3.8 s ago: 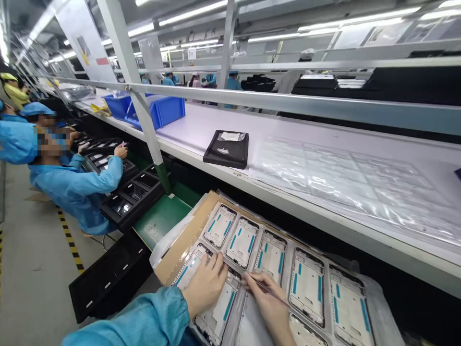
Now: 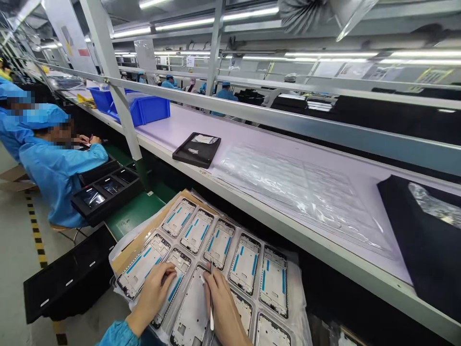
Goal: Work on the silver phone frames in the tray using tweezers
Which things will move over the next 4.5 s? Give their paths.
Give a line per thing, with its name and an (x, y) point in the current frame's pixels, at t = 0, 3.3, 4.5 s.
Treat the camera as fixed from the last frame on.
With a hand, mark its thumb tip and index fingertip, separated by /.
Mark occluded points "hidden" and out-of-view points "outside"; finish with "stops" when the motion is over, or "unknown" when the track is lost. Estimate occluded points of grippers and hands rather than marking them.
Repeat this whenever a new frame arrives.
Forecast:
metal tweezers: (212, 293) (239, 307) (222, 290)
left hand: (176, 272)/(176, 270) (201, 273)/(197, 261) (199, 295)/(204, 273)
right hand: (211, 287)/(200, 274) (221, 300)/(220, 308) (212, 284)/(211, 293)

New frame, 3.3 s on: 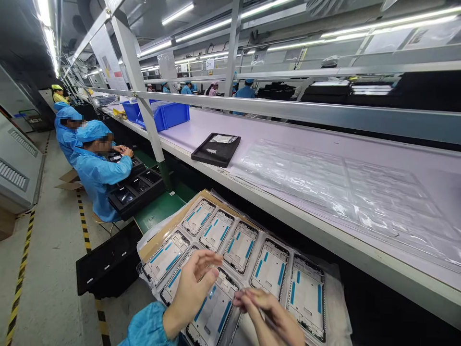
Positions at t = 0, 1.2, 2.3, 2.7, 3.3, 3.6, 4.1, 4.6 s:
metal tweezers: (258, 309) (242, 293) (248, 299) stops
left hand: (218, 269)/(214, 259) (218, 295)/(224, 274) (217, 293)/(224, 274) (215, 290)/(224, 275) (216, 292)/(225, 276) stops
right hand: (239, 299)/(238, 308) (231, 285)/(231, 295) (233, 286)/(232, 295) (234, 285)/(234, 297) (235, 288)/(234, 297) (234, 286)/(233, 294) (234, 286)/(235, 298) (236, 285)/(236, 297)

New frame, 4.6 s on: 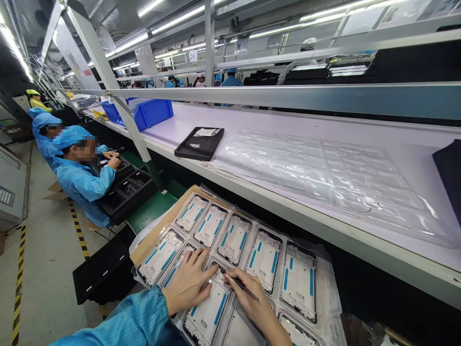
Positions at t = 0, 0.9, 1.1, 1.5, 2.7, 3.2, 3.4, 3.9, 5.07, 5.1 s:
metal tweezers: (241, 285) (244, 286) (244, 286) (244, 284) (244, 297) (248, 298) (248, 297) (251, 294) (252, 299) (252, 300)
right hand: (226, 276)/(228, 287) (228, 276)/(229, 285) (227, 276)/(229, 285) (228, 275)/(228, 284) (232, 290)/(231, 292) (233, 286)/(233, 292) (233, 286)/(233, 293) (235, 283)/(232, 289) (236, 288)/(233, 289) (236, 288)/(233, 289)

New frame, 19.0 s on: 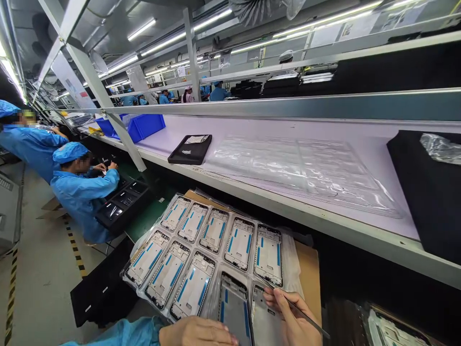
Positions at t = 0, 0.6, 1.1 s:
metal tweezers: (300, 311) (288, 309) (265, 287)
left hand: outside (212, 333)/(224, 331) (227, 299)/(227, 268)
right hand: (275, 293)/(273, 296) (260, 287)/(257, 292) (244, 277)/(244, 284)

